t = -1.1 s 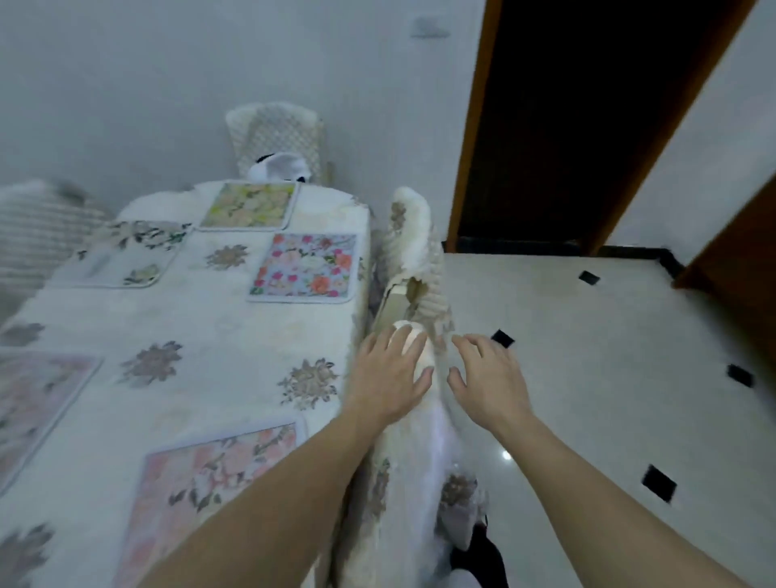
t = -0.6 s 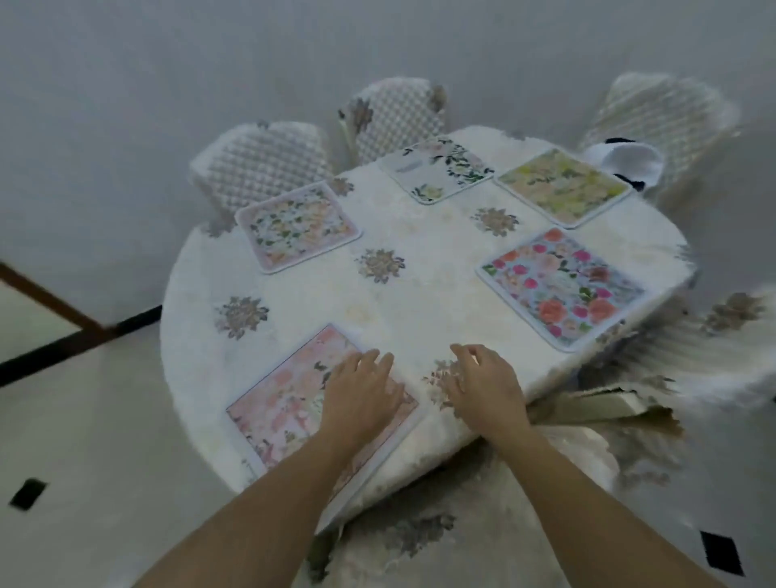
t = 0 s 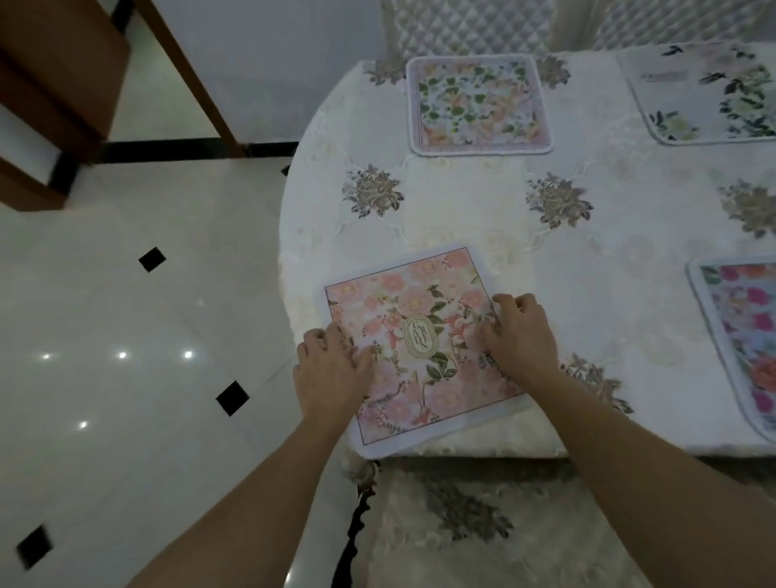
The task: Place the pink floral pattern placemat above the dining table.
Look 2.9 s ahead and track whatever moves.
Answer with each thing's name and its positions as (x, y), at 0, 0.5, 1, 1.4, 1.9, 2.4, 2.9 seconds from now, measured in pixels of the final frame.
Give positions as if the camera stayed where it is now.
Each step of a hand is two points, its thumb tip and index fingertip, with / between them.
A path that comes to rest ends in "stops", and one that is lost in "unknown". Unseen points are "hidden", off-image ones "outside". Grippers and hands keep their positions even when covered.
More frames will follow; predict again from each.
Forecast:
pink floral placemat: (421, 342) (421, 347) (516, 345) (549, 348) (526, 350) (518, 351) (515, 351)
left hand: (365, 349)/(336, 335) (345, 327)/(339, 338) (411, 298)/(409, 315) (443, 311)/(440, 318) (428, 323)/(426, 328) (425, 326)/(414, 326) (508, 358)/(488, 318)
right hand: (492, 325)/(498, 305) (499, 308)/(505, 329) (613, 304)/(615, 328) (630, 319)/(626, 338) (607, 328)/(608, 348) (601, 335)/(611, 356) (519, 350)/(526, 314)

